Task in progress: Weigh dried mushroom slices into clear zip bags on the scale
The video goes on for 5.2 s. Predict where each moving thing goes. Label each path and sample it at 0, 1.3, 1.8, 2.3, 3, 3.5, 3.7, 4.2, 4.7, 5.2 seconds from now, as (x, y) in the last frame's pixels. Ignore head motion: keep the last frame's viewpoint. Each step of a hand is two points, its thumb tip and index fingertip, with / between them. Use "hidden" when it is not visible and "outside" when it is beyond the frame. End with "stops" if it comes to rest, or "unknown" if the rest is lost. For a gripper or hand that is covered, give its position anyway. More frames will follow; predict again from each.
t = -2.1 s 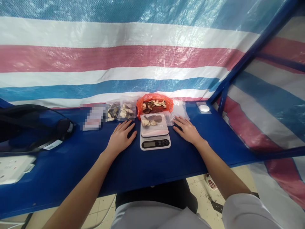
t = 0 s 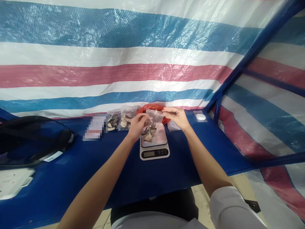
clear zip bag filled with mushroom slices: (152, 127) (153, 134) (152, 135) (152, 135) (152, 136) (153, 137) stops
left hand: (150, 115)/(149, 117) (145, 119)/(145, 122) (144, 121)/(144, 123) (147, 121)/(146, 123) (147, 122)/(147, 124) (149, 123)/(148, 124) (149, 124)/(148, 126) (150, 123)/(148, 124) stops
right hand: (162, 114)/(161, 110) (159, 119)/(159, 120) (159, 120)/(158, 121) (157, 120)/(157, 122) (157, 120)/(157, 123) (157, 121)/(156, 125) (156, 122)/(156, 123) (156, 121)/(157, 123) (154, 122)/(155, 123) (154, 124)/(154, 125)

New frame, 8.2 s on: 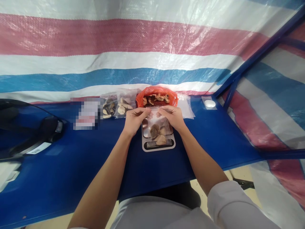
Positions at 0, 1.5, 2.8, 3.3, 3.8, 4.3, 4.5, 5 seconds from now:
clear zip bag filled with mushroom slices: (157, 129) (129, 114) (108, 103) (110, 103) (107, 108) stops
left hand: (152, 110)/(151, 113) (119, 95)/(124, 101) (109, 107)/(111, 101) (112, 106)/(115, 101) (128, 121)/(130, 114) (136, 128)/(136, 119) stops
right hand: (158, 109)/(158, 113) (136, 111)/(136, 109) (118, 111)/(116, 106) (119, 110)/(117, 107) (154, 116)/(149, 112) (176, 119)/(174, 113) stops

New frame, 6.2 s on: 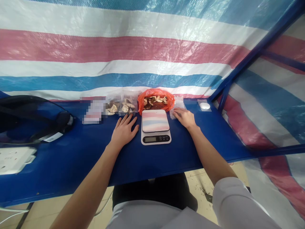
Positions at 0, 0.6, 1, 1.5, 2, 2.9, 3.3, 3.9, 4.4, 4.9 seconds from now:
clear zip bag: (178, 108) (178, 109) (170, 110) (154, 110) (151, 107) (146, 112) (144, 115) (142, 116) stops
left hand: (137, 125)/(136, 117) (134, 122)/(134, 117) (144, 114)/(145, 110) (148, 106)/(153, 105) (144, 102)/(143, 104) (142, 101)/(140, 103) (142, 99)/(140, 98) (146, 101)/(144, 107) (148, 103)/(145, 110) (144, 104)/(140, 109)
right hand: (174, 112)/(172, 112) (181, 109)/(180, 109) (173, 107)/(170, 107) (159, 103)/(156, 106) (160, 96)/(155, 100) (148, 100)/(147, 101) (150, 101)/(149, 104) (148, 104)/(145, 106) (146, 104)/(149, 110) (152, 105)/(152, 107)

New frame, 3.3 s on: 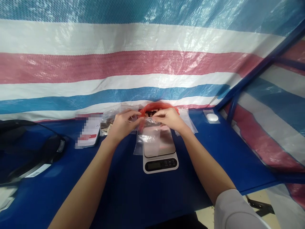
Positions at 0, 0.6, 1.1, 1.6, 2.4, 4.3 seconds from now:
clear zip bag: (147, 136) (145, 137) (145, 138) (144, 134) (151, 126) (135, 125)
left hand: (144, 118)/(142, 116) (148, 120)/(146, 125) (151, 122)/(148, 129) (146, 123)/(142, 129) (159, 132)/(149, 109) (145, 119)/(141, 113)
right hand: (153, 119)/(151, 121) (150, 122)/(148, 124) (148, 123)/(152, 129) (155, 122)/(155, 125) (154, 120)/(155, 124) (151, 116)/(151, 117)

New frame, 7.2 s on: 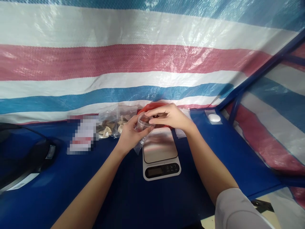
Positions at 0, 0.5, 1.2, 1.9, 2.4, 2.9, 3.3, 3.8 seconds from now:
clear zip bag: (142, 132) (135, 128) (136, 129) (136, 129) (142, 131) (140, 131) (140, 128) (142, 128)
left hand: (154, 128)/(149, 114) (144, 123)/(140, 111) (146, 126)/(143, 113) (147, 126)/(145, 116) (153, 129)/(151, 117) (153, 129)/(150, 117) (151, 126)/(148, 116) (151, 127)/(148, 117)
right hand: (149, 123)/(144, 117) (153, 121)/(151, 123) (152, 117)/(147, 113) (152, 114)/(151, 115) (147, 121)/(144, 121) unknown

